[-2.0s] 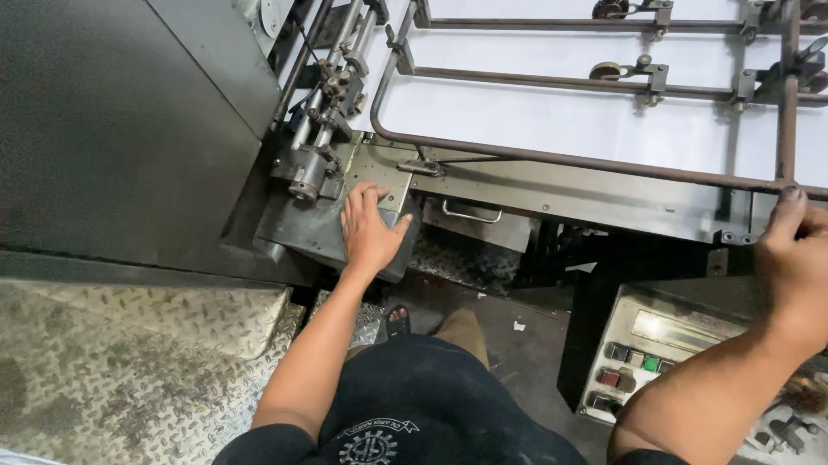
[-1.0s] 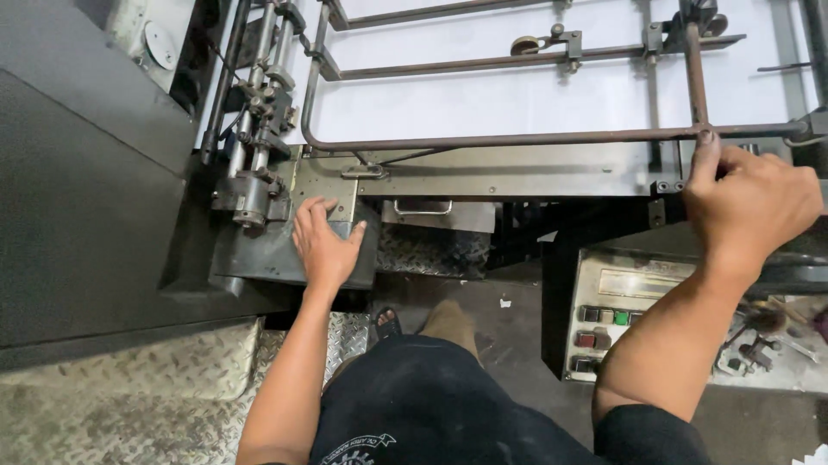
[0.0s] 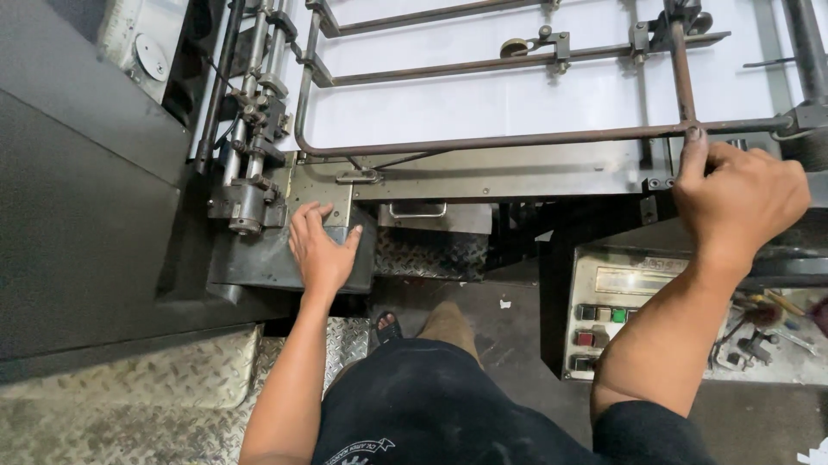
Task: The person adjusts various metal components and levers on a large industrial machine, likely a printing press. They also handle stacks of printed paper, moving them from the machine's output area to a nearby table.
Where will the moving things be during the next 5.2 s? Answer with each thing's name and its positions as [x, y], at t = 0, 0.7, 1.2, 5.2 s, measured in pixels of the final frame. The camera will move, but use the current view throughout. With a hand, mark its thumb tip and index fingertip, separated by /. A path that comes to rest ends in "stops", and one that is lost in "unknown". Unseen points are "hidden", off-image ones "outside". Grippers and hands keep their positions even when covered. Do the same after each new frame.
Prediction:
right hand: [705, 153]/[712, 159] [689, 124]/[682, 150] [688, 126]/[680, 155] unknown

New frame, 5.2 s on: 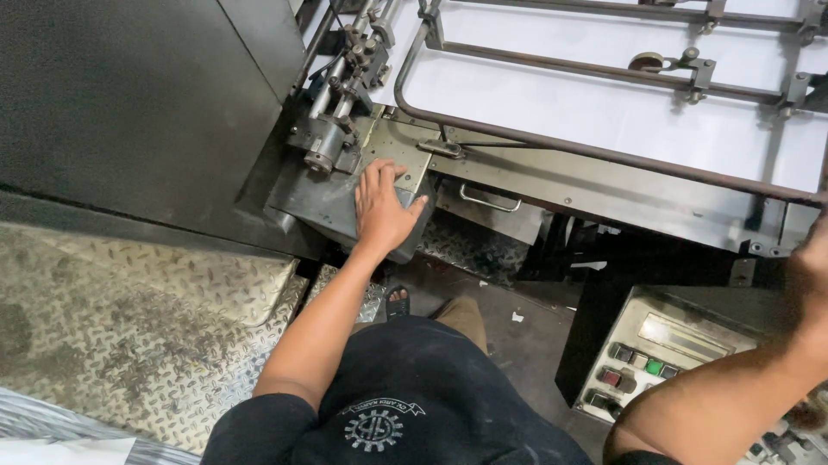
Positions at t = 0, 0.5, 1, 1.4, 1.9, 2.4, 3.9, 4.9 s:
left hand: [422, 201]/[401, 170] [421, 201]/[400, 171] [424, 200]/[403, 167] [428, 204]/[409, 172] [431, 217]/[414, 185] [432, 221]/[413, 189] [430, 220]/[413, 187] [418, 229]/[399, 202]

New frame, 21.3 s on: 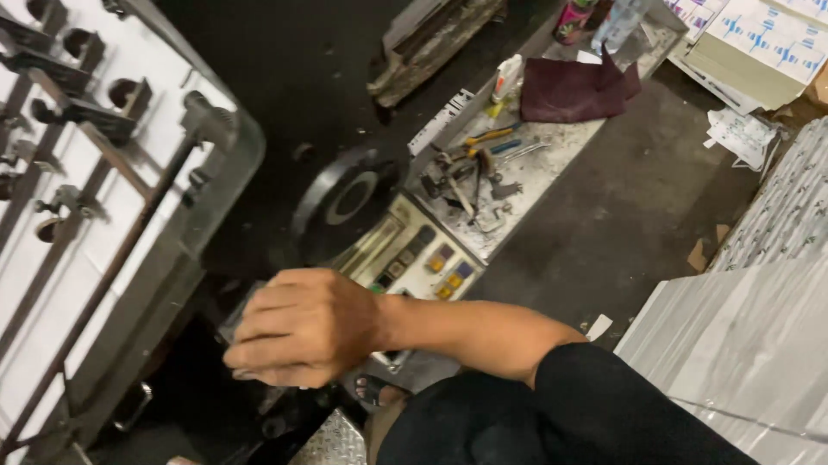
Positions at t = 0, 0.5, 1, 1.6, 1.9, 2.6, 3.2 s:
right hand: [247, 369]/[238, 355] [573, 145]/[574, 141] [575, 109]/[575, 104] [518, 33]/[544, 11] [473, 32]/[486, 16] [485, 81]/[487, 67] [406, 64]/[401, 54]

